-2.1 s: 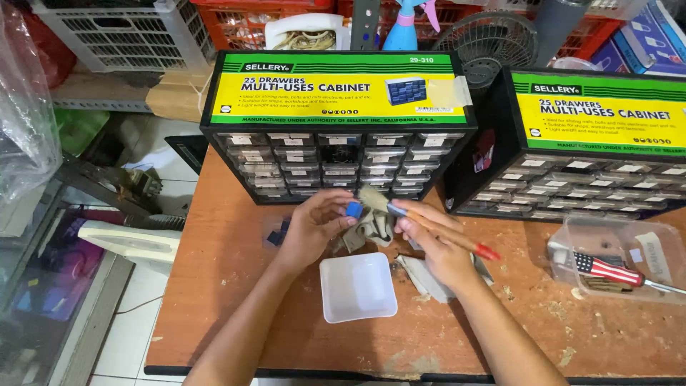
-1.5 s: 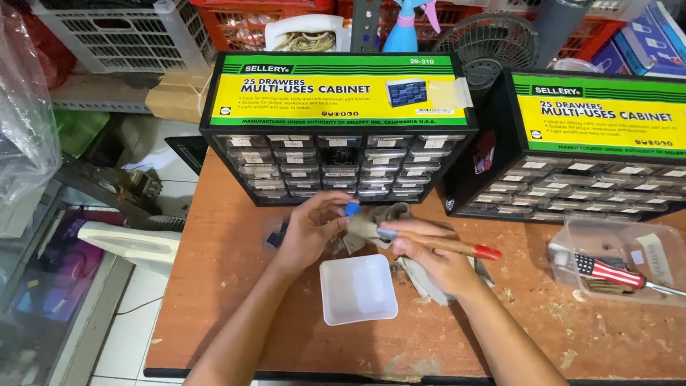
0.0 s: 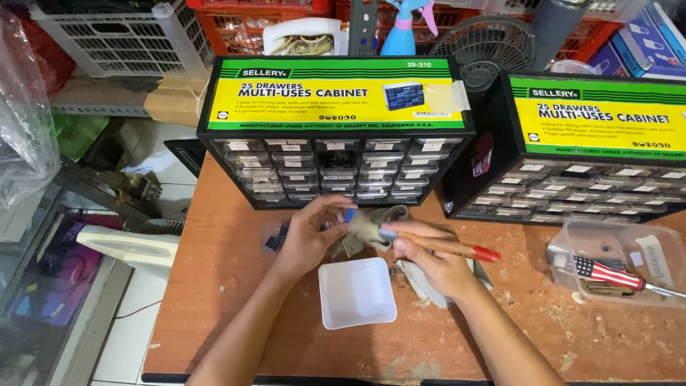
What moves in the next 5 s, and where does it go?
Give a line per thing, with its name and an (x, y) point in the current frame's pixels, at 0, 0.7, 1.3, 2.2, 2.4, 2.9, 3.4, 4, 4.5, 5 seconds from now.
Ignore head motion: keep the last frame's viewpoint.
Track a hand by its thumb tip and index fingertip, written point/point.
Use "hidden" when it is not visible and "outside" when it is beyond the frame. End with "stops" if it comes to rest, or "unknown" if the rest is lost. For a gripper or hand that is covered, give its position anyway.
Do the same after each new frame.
right hand: (397, 240)/(380, 227) (403, 231)/(388, 217) (401, 232)/(389, 212) (399, 228)/(391, 209) (396, 234)/(384, 215) (400, 232)/(390, 214) (394, 240)/(381, 221) (389, 241)/(376, 227) (397, 237)/(383, 222) (400, 226)/(388, 210)

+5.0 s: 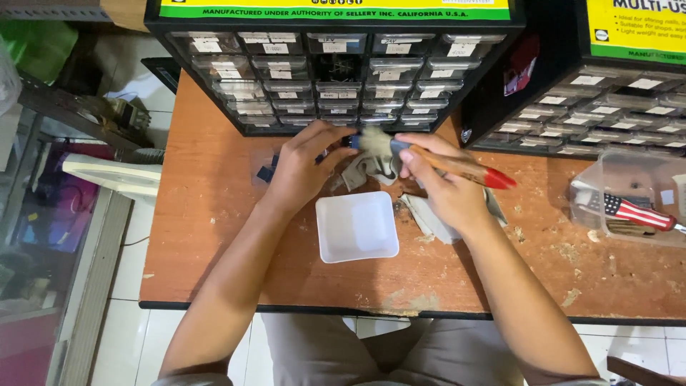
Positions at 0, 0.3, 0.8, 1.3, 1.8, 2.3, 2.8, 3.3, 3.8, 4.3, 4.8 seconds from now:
wooden paintbrush with red tip: (434, 160) (436, 166) (421, 171) (415, 182) (428, 180) (425, 179) (423, 182) (420, 182) (425, 180) (435, 171) (434, 167)
right hand: (407, 155)/(395, 136) (403, 159)/(390, 145) (399, 163)/(389, 153) (388, 170)/(380, 163) (405, 168)/(391, 156) (400, 164)/(389, 156) (398, 167)/(390, 161) (396, 171)/(383, 165) (399, 168)/(384, 159) (404, 161)/(391, 145) (408, 162)/(394, 145)

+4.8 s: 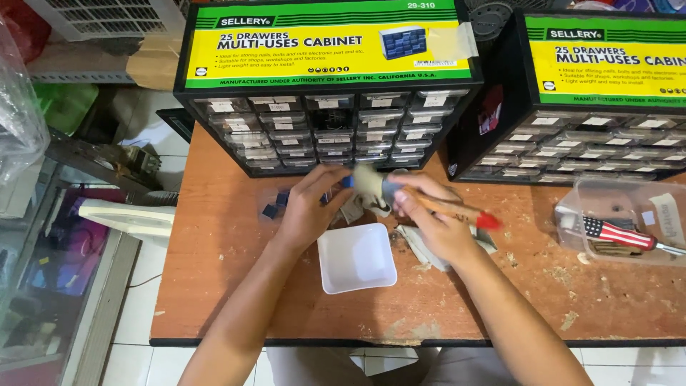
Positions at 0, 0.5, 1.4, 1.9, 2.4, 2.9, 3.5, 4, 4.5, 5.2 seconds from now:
left hand: (352, 188)/(352, 173) (351, 188)/(350, 174) (348, 193)/(361, 172) (350, 190)/(350, 157) (354, 192)/(357, 170) stops
right hand: (400, 196)/(386, 181) (400, 196)/(387, 181) (395, 199)/(379, 187) (400, 192)/(390, 181) (399, 198)/(387, 188) (394, 200)/(383, 192) (399, 195)/(389, 188) (402, 191)/(393, 183) (407, 181)/(399, 170) (398, 191)/(390, 182)

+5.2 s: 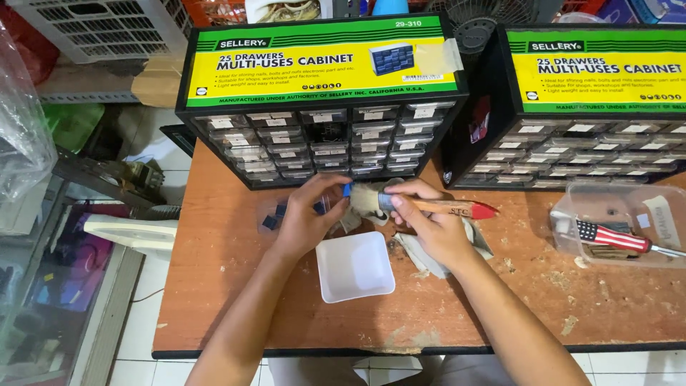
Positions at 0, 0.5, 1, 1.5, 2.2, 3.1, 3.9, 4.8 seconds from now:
small blue cube relay: (347, 190) (350, 190) (351, 193) (351, 193) (348, 190) (369, 197) (372, 196) (340, 178)
wooden paintbrush with red tip: (423, 205) (424, 200) (429, 197) (426, 201) (432, 188) (468, 205) stops
grey cloth rag: (418, 254) (418, 254) (418, 254) (418, 254) (418, 254) (387, 221) (402, 221) (404, 217)
left hand: (346, 201)/(349, 179) (347, 202)/(346, 171) (351, 206)/(351, 177) (350, 203)/(348, 174) (349, 202)/(346, 177) (370, 209)/(369, 185) (372, 205)/(375, 185) (337, 186)/(335, 176)
right hand: (393, 199)/(385, 191) (397, 196)/(388, 193) (402, 192)/(392, 189) (398, 196)/(389, 192) (420, 200)/(428, 189) (382, 193)/(378, 186) (388, 199)/(393, 180) (400, 209)/(401, 199)

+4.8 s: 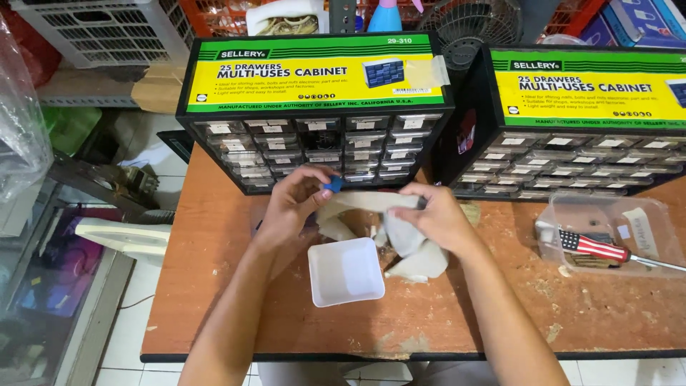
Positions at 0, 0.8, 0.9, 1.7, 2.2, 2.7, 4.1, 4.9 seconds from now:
small blue cube relay: (333, 184) (341, 189) (335, 183) (364, 197) (364, 201) (358, 199) (361, 200) hidden
grey cloth rag: (394, 223) (364, 210) (361, 207) (378, 222) (377, 222) (374, 224) (372, 216) (368, 217)
left hand: (330, 192)/(328, 183) (336, 200)/(333, 189) (330, 194)/(326, 184) (365, 211)/(359, 185) (363, 209)/(363, 183) (359, 206)/(359, 186) (364, 210)/(357, 184) (356, 215)/(354, 193)
right hand: (391, 217)/(392, 206) (405, 192)/(397, 191) (409, 190)/(395, 190) (373, 202)/(379, 192) (374, 206)/(382, 190) (360, 213)/(364, 192) (369, 201)/(368, 196) (356, 222)/(358, 207)

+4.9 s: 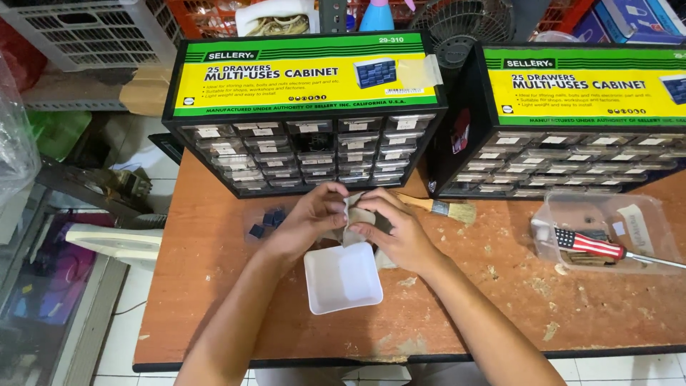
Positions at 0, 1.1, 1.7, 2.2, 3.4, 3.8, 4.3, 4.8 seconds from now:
small blue cube relay: hidden hidden hidden (350, 216) (341, 213) (352, 199) hidden hidden
left hand: (350, 217)/(348, 195) (353, 231)/(349, 202) (359, 230)/(348, 209) (355, 222)/(347, 209) (354, 214)/(356, 195) (358, 205)/(349, 183) (353, 211)/(346, 190) (355, 216)/(346, 191)
right hand: (350, 225)/(352, 209) (356, 233)/(352, 225) (356, 219)/(362, 202) (361, 206)/(367, 202) (360, 204)/(364, 196) (360, 202)/(363, 193) (355, 213)/(362, 200) (357, 215)/(365, 201)

